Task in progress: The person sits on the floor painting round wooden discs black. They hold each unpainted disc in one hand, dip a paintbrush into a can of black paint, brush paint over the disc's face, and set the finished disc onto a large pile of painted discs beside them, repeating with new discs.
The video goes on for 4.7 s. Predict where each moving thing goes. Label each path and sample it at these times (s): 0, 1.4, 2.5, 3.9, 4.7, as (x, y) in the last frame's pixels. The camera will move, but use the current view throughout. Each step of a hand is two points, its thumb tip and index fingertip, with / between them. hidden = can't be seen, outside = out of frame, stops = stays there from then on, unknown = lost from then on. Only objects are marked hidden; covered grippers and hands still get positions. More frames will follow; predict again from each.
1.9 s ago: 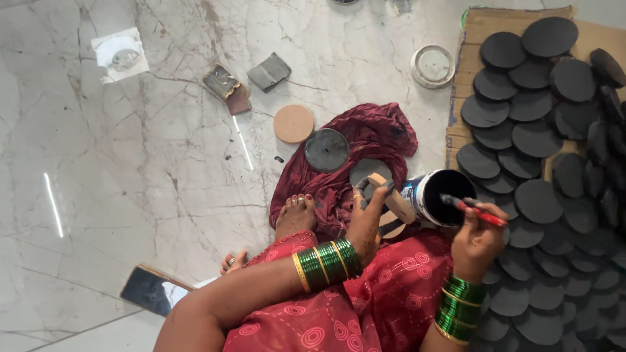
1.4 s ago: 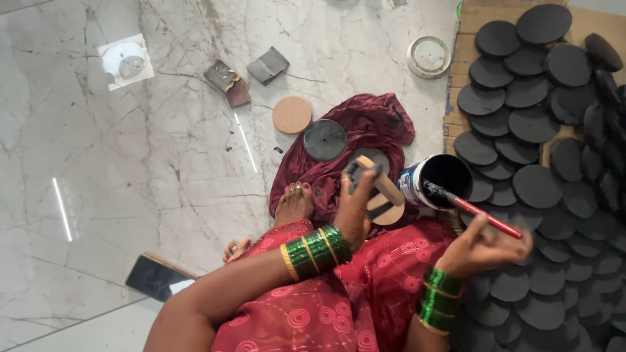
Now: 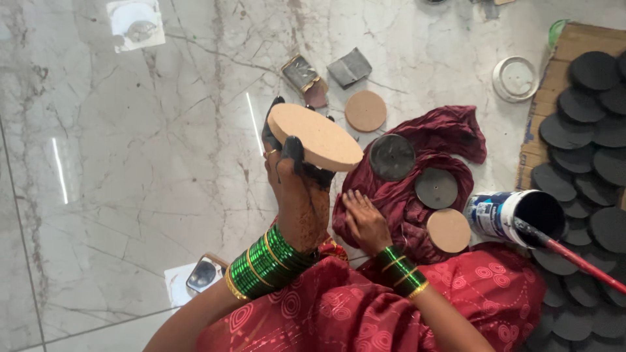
red-handled paintbrush: (569, 255) (569, 255) (569, 255) (604, 266) (599, 261)
round wooden disc, tan to black: (314, 137) (325, 103) (393, 185) (525, 199) (492, 212)
round tan wooden disc: (365, 110) (365, 110) (403, 243) (469, 223) (469, 223)
maroon cloth: (416, 171) (443, 157) (464, 156) stops
left hand: (324, 151)/(299, 134) (301, 106)/(295, 83) (382, 196)/(375, 165) (524, 190)/(507, 173) (491, 203)/(479, 183)
right hand: (346, 212)/(344, 192) (386, 166)/(396, 147) (345, 250)/(363, 216) (554, 257)/(584, 258) (561, 251)/(581, 254)

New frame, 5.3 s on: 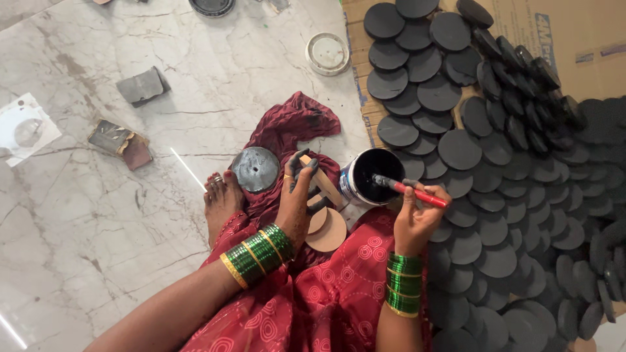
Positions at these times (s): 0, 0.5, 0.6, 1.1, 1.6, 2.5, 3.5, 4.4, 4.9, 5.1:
red-handled paintbrush: (409, 191) (446, 190) (449, 179) (454, 175) (468, 174) (417, 152) (455, 176) (421, 147) (454, 114) (471, 103)
round wooden disc, tan to black: (322, 181) (319, 175) (323, 171) (320, 168) (315, 161) (303, 143) (298, 137) (280, 127) (276, 115) (274, 115)
left hand: (307, 168)/(304, 155) (312, 170)/(303, 154) (315, 166)/(305, 148) (312, 164)/(300, 147) (307, 156)/(297, 142) (297, 136)/(289, 130) (290, 172)/(292, 127) (246, 116)/(272, 120) (235, 109)/(275, 111) (232, 109)/(273, 106)
right hand: (408, 189)/(426, 188) (457, 189)/(489, 187) (463, 181)/(494, 180) (471, 175)/(508, 176) (490, 181)/(539, 184) (447, 193)/(484, 180) (515, 214)/(533, 225) (449, 209)/(477, 213) (444, 197)/(471, 201) (450, 196)/(474, 205)

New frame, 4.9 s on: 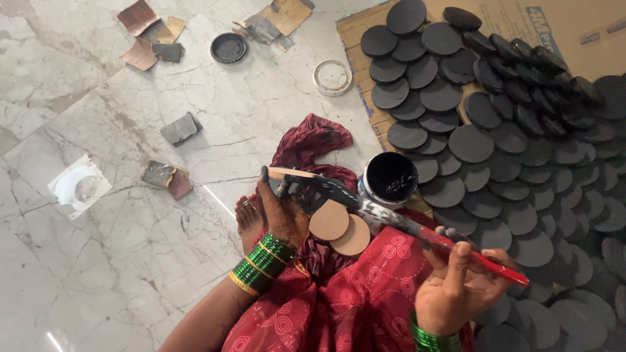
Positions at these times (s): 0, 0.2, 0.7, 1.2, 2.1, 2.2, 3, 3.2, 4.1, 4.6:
red-handled paintbrush: (421, 232) (429, 231) (431, 226) (437, 221) (479, 210) (492, 211) (506, 229) (508, 243) (505, 244) (509, 250)
round wooden disc, tan to black: (295, 175) (294, 175) (288, 174) (292, 171) (313, 165) (325, 170) (348, 189) (349, 194) stops
left hand: (259, 176)/(294, 171) (257, 176)/(292, 167) (251, 175)/(287, 160) (256, 171)/(294, 156) (284, 159)/(311, 152) (318, 171)/(318, 147) (352, 245)/(349, 180) (356, 249)/(356, 186) (345, 212)/(355, 200) (341, 214)/(360, 210)
right hand: (461, 241)/(489, 242) (466, 240)/(492, 246) (464, 235)/(490, 239) (469, 232)/(494, 237) (530, 225)/(555, 230) (547, 225)/(569, 232) (551, 239)/(565, 230) (557, 257)/(586, 246) (531, 242)/(558, 251) (528, 246)/(543, 248)

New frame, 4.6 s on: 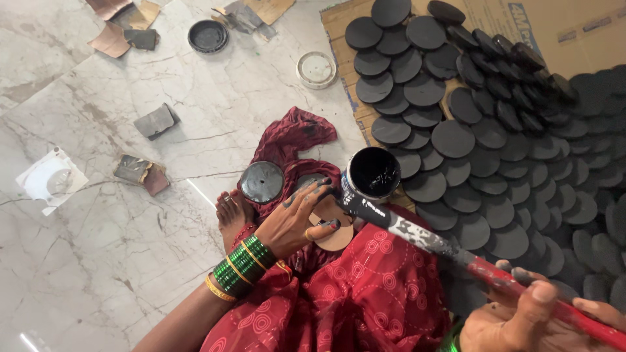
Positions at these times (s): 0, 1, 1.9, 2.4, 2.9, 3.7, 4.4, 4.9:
red-handled paintbrush: (484, 271) (477, 267) (481, 266) (494, 279) (475, 263) (478, 280) (469, 267) (476, 273)
round wooden disc, tan to black: (330, 205) (321, 193) (328, 202) (330, 199) (325, 197) (322, 190) stops
left hand: (318, 224)/(337, 222) (328, 226)/(317, 161) (331, 237)/(321, 167) (330, 230)/(323, 168) (332, 233)/(316, 159) (329, 222)/(309, 153) (330, 227)/(307, 158) (331, 225)/(305, 158)
right hand: (503, 265)/(518, 272) (520, 263)/(525, 253) (509, 276)/(524, 265) (534, 277)/(549, 265) (518, 276)/(519, 269) (534, 285)/(528, 272) (507, 291)/(509, 285) (516, 305)/(517, 299)

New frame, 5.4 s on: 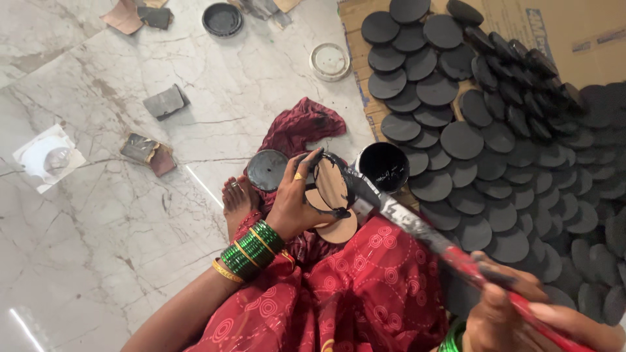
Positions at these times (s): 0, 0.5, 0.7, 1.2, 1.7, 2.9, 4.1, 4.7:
red-handled paintbrush: (465, 263) (460, 271) (473, 275) (397, 204) (408, 240) (422, 248) (424, 241) (409, 247)
round wooden disc, tan to black: (333, 184) (328, 180) (325, 180) (312, 182) (310, 186) (303, 192) (293, 182) (295, 180)
left hand: (340, 215)/(318, 147) (340, 209)/(314, 147) (333, 211)/(315, 156) (297, 192)/(305, 180) (294, 192)/(303, 180) (267, 203)/(304, 187) (255, 182)/(294, 167) (260, 179)/(295, 170)
right hand: (504, 265)/(512, 259) (515, 305)/(511, 297) (519, 292)/(522, 291) (452, 227)/(454, 230) (467, 245)/(482, 246) (468, 258)/(489, 263) (471, 255)/(489, 259) (475, 258)/(485, 261)

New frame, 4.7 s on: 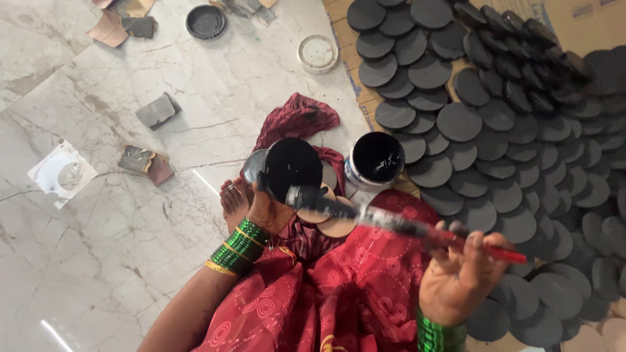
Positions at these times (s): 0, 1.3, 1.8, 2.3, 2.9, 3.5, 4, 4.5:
red-handled paintbrush: (409, 227) (416, 228) (425, 228) (444, 225) (424, 231) (400, 243) (401, 225) (428, 223)
round wooden disc, tan to black: (292, 171) (294, 172) (295, 170) (308, 173) (300, 169) (297, 172) (297, 169) (297, 176)
left hand: (256, 172)/(292, 161) (262, 189)/(289, 165) (287, 188)/(280, 155) (309, 204)/(294, 147) (286, 180)/(298, 163) (272, 177)/(296, 169) (258, 183)/(293, 164) (256, 185)/(297, 175)
right hand: (476, 232)/(488, 234) (471, 229)/(491, 229) (473, 235)/(492, 237) (496, 240)/(512, 246) (461, 239)/(493, 250) (446, 270)/(469, 266) (439, 252)/(464, 251) (467, 241)/(491, 246)

